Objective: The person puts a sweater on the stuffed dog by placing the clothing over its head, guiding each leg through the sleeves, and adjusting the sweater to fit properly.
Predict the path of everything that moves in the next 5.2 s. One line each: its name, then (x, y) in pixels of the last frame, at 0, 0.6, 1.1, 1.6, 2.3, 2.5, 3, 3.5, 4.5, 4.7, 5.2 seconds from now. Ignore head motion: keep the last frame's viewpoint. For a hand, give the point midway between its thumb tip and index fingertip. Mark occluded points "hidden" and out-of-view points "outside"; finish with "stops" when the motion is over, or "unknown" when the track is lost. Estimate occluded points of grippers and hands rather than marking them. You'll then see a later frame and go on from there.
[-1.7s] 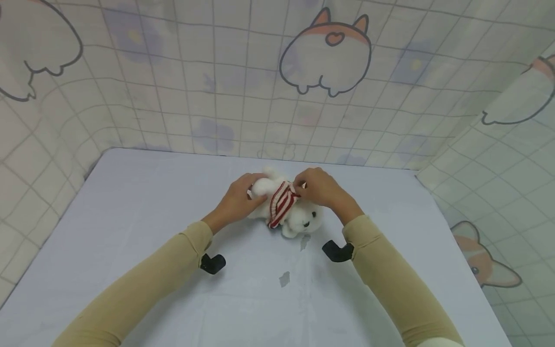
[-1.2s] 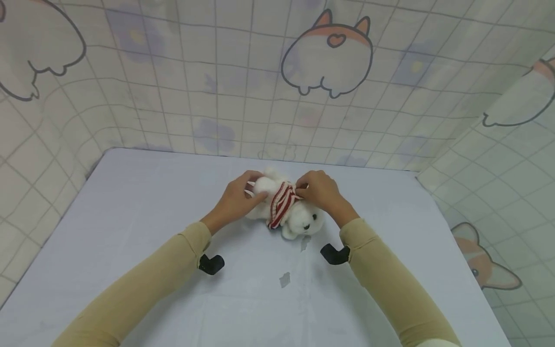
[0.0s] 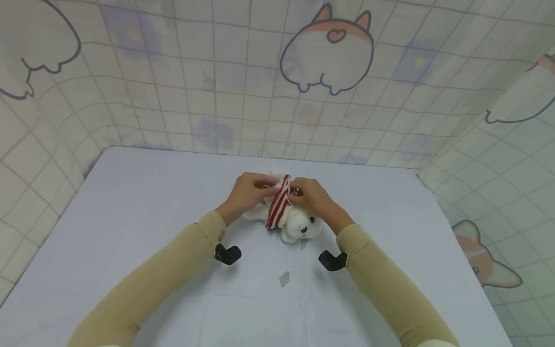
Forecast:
red and white striped sweater: (279, 204) (279, 205) (278, 206) (272, 206) (269, 205) (268, 207) (271, 207) (272, 209) (276, 213) (274, 212) (274, 208)
left hand: (279, 185) (283, 188) (284, 188) (272, 186) (262, 187) (263, 185) (275, 173) (290, 189) (287, 198) (283, 193) (272, 195)
right hand: (289, 195) (286, 192) (285, 193) (282, 188) (283, 184) (281, 184) (297, 188) (308, 198) (304, 211) stops

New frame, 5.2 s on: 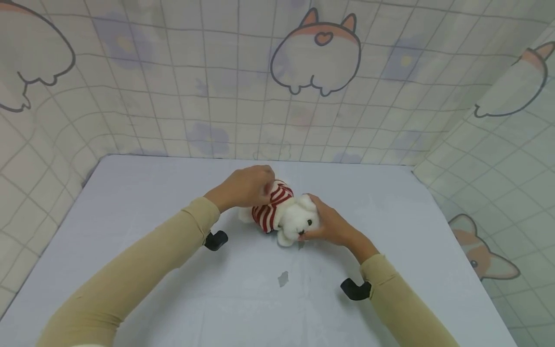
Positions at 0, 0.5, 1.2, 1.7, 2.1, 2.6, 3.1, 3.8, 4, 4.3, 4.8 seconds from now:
white stuffed dog: (281, 212) (282, 212) (293, 193) (289, 193) (280, 197) (276, 198) (278, 198) (278, 199) (274, 196) (269, 191) (263, 189)
red and white striped sweater: (270, 209) (271, 209) (288, 207) (287, 209) (288, 215) (288, 217) (286, 217) (286, 211) (281, 205) (272, 197) (265, 191)
left hand: (267, 196) (277, 193) (273, 192) (273, 197) (268, 199) (263, 186) (285, 186) (277, 184) (268, 181) (256, 177) (245, 177)
right hand: (300, 214) (305, 211) (309, 169) (296, 167) (284, 170) (278, 177) (278, 182) (299, 177) (298, 184) (293, 195) (283, 197)

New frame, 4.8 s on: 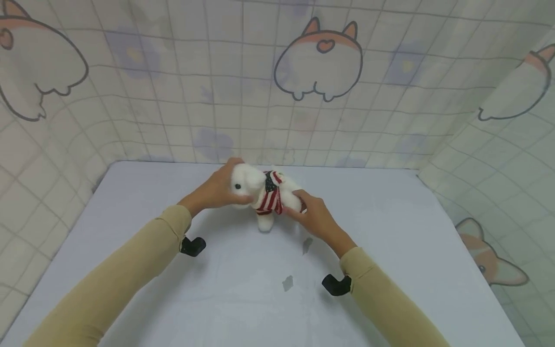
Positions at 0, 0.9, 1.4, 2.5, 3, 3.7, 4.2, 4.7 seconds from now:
white stuffed dog: (267, 193) (274, 199) (273, 201) stops
red and white striped sweater: (270, 195) (277, 198) (276, 201) (276, 204) (276, 205) (276, 201) (277, 202) (279, 204)
left hand: (249, 181) (255, 198) (255, 201) (271, 181) (268, 190) (270, 183) (271, 189) (274, 195)
right hand: (287, 201) (293, 191) (292, 196) (292, 194) (293, 194) (292, 196) (293, 196) (296, 200)

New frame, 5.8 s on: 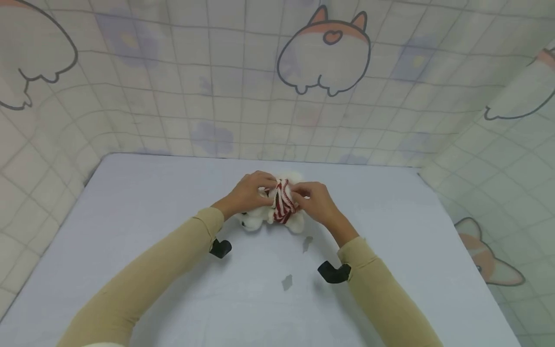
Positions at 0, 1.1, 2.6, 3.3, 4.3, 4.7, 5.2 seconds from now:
white stuffed dog: (272, 204) (275, 204) (273, 200) (274, 190) stops
left hand: (275, 194) (279, 190) (258, 197) (256, 177) (271, 156) (268, 157) (265, 156)
right hand: (288, 191) (289, 194) (294, 181) (299, 184) (292, 195) (296, 194) (297, 195)

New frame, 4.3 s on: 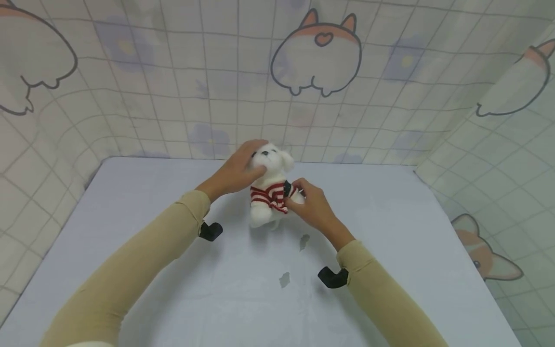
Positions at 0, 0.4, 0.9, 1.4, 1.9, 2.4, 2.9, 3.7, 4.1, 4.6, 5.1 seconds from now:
white stuffed dog: (271, 189) (272, 190) (271, 189) (282, 203) (280, 204) (276, 203) (274, 203) stops
red and white striped sweater: (271, 197) (273, 196) (272, 193) (286, 199) (283, 196) (277, 195) (274, 195) (275, 195) (275, 195) (271, 195) (271, 199)
left hand: (267, 156) (264, 157) (261, 156) (256, 167) (279, 190) (265, 198) (259, 196) (259, 199) (259, 197) (272, 188) (269, 199)
right hand: (288, 194) (292, 193) (292, 194) (307, 197) (295, 197) (293, 198) (293, 201) (292, 203) (293, 201) (279, 191) (277, 197)

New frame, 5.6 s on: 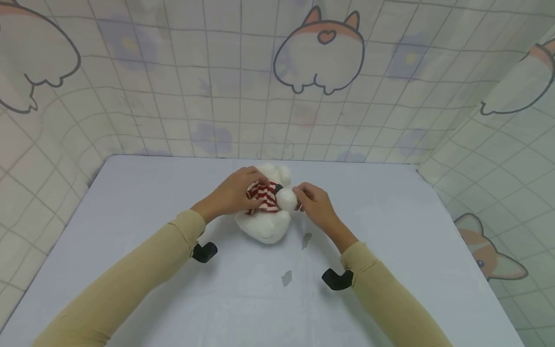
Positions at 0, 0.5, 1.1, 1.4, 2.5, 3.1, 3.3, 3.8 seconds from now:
white stuffed dog: (267, 203) (260, 204) (257, 203) (259, 202) (298, 181) (289, 182) stops
red and white striped sweater: (265, 197) (257, 198) (264, 202) (266, 199) (297, 182) (289, 187) stops
left hand: (265, 194) (269, 200) (261, 194) (259, 189) (280, 186) (280, 192) (278, 188) (275, 189)
right hand: (292, 192) (277, 192) (280, 198) (283, 199) (298, 182) (295, 186) (295, 187) (294, 192)

